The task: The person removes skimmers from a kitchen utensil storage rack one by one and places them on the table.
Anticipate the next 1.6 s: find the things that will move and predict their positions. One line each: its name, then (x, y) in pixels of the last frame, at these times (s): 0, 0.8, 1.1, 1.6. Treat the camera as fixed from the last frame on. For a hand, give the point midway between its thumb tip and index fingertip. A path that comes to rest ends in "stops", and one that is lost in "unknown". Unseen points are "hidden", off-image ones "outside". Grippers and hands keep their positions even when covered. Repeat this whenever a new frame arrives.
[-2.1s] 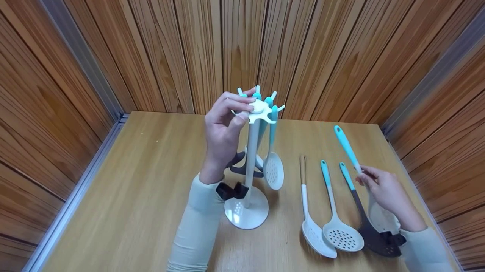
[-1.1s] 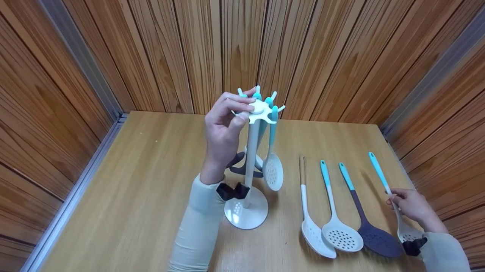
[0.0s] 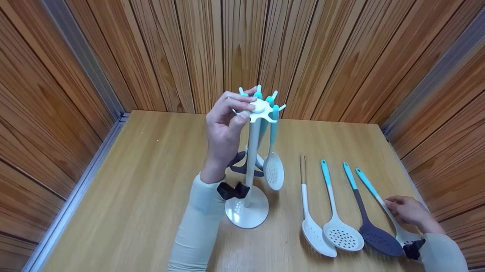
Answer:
left hand: (253, 111) (266, 117) (262, 118) (258, 119)
right hand: (390, 202) (384, 195) (372, 189) (346, 163)

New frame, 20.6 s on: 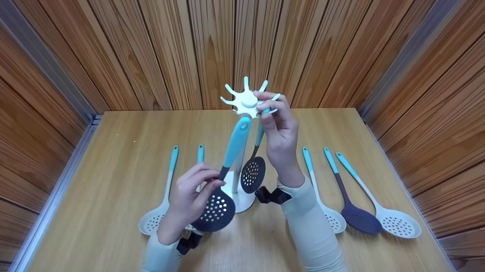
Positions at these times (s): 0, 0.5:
black round skimmer with turquoise handle: (223, 175) (176, 172)
left hand: (227, 179) (181, 175)

